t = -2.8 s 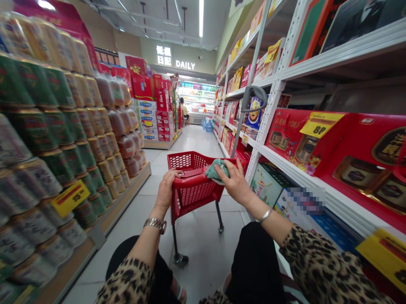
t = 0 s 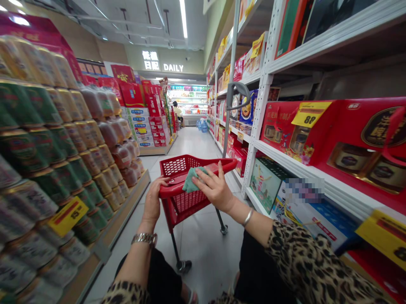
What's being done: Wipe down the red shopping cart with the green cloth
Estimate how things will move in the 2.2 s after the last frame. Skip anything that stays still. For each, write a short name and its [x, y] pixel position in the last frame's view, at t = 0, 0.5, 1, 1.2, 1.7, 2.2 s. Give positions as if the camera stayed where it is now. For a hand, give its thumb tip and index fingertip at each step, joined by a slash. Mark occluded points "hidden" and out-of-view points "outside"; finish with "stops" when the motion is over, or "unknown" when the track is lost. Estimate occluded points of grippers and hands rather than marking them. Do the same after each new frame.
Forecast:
green cloth: [193, 179] [220, 165] [175, 191] [177, 189] [213, 168] [209, 169]
left hand: [158, 184]/[166, 189] [158, 184]/[165, 188] [155, 188]/[159, 189] [150, 188]/[152, 190] [147, 182]/[149, 186] [153, 173]/[154, 173]
right hand: [200, 185]/[190, 180] [225, 170]/[219, 164] [177, 199]/[167, 195] [178, 197]/[168, 194] [217, 171]/[211, 165] [214, 172]/[207, 166]

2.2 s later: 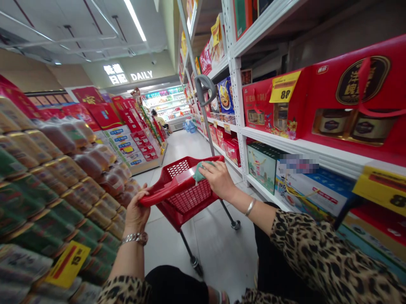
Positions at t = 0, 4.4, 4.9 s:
red shopping cart: [187, 194] [165, 231] [171, 229]
green cloth: [200, 172] [90, 198] [117, 219]
left hand: [144, 193]/[144, 194] [110, 241]/[107, 226] [115, 234]/[113, 222]
right hand: [206, 174]/[197, 170] [97, 216]/[61, 228] [117, 236]/[97, 242]

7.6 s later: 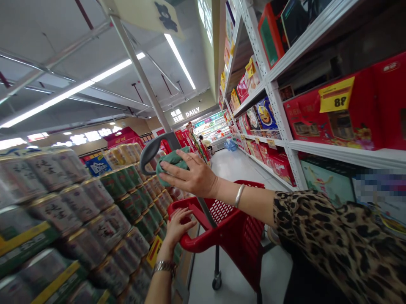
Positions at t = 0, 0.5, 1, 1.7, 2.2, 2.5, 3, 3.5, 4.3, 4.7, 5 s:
red shopping cart: [228, 224] [226, 221] [230, 220] [227, 220] [227, 221] [225, 221] [225, 224] [225, 227] [215, 239] [217, 236] [219, 234]
green cloth: [170, 168] [187, 178] [203, 210] [219, 231] [239, 256] [234, 245] [220, 217] [214, 226] [243, 216] [215, 233] [203, 249]
left hand: [195, 221]/[192, 213] [196, 220]/[193, 212] [194, 218]/[193, 211] [197, 217]/[194, 210] [195, 217]/[192, 211] [194, 218]/[191, 212] [199, 213]/[199, 219] [190, 232]/[188, 246] [162, 244]/[165, 257] [171, 241]/[173, 254] [172, 241]/[176, 253]
right hand: [174, 178]/[158, 177] [193, 182]/[179, 180] [208, 213]/[196, 213] [223, 241]/[213, 243] [239, 265]/[235, 269] [238, 250]/[228, 249] [228, 218]/[215, 214] [222, 227]/[210, 224] [248, 218]/[238, 216] [218, 237]/[208, 237] [205, 265]/[196, 269]

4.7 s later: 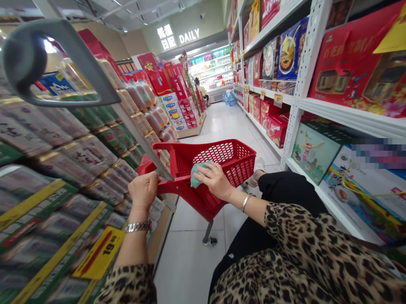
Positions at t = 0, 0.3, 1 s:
green cloth: [199, 174] [187, 184] [195, 207]
right hand: [202, 177]/[192, 176] [187, 195]/[179, 197] [195, 218]/[190, 220]

